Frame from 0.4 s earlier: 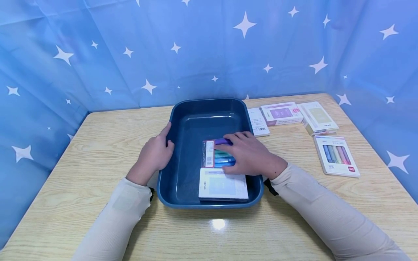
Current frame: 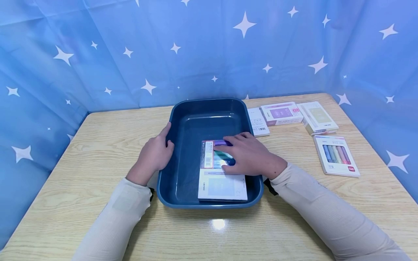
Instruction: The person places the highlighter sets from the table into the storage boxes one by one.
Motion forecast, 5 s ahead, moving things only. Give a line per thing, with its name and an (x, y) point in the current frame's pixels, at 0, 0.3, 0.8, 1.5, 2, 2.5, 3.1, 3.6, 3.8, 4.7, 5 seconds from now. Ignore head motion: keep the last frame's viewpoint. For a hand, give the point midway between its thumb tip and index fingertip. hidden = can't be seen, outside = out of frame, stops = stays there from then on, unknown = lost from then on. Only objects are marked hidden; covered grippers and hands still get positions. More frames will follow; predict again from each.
right hand: (222, 159) (222, 158) (223, 157) (226, 153) (233, 143) (250, 140) (266, 138) (279, 134) (284, 133) (305, 131) (313, 132)

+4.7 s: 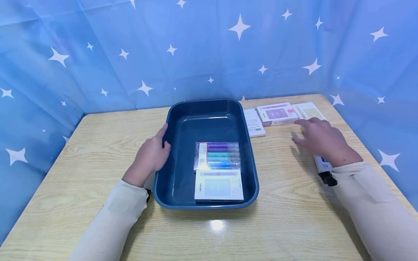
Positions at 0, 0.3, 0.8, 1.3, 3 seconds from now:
right hand: (300, 131) (308, 132) (314, 138) (317, 141) (311, 145)

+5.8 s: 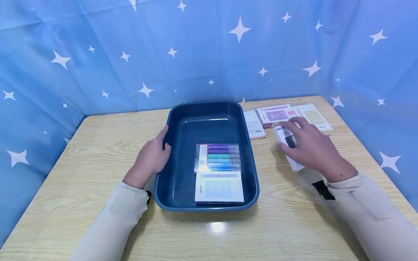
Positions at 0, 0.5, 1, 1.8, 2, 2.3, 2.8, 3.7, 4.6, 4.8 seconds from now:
white highlighter box with multicolor window: (295, 146) (279, 143) (260, 142) (243, 139) (244, 139) (242, 137) (241, 137) stops
right hand: (285, 134) (269, 129) (252, 129) (238, 132) (238, 133) (239, 135) stops

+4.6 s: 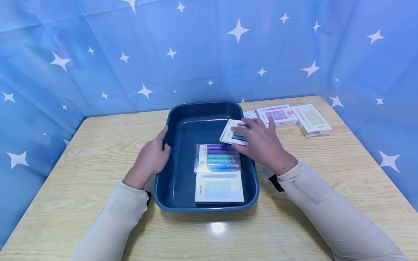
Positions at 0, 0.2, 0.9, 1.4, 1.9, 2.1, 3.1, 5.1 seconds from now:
white highlighter box with multicolor window: (240, 134) (239, 134) (236, 134) (235, 131) (230, 130) (229, 130) (225, 131) (225, 131)
right hand: (238, 138) (237, 137) (236, 136) (234, 135) (229, 134) (227, 134) (222, 135) (225, 135)

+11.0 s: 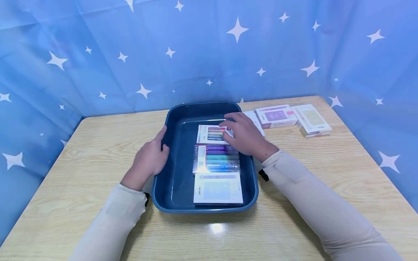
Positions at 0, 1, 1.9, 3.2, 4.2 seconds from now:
right hand: (227, 130) (255, 127) (253, 137) (256, 142) (256, 143)

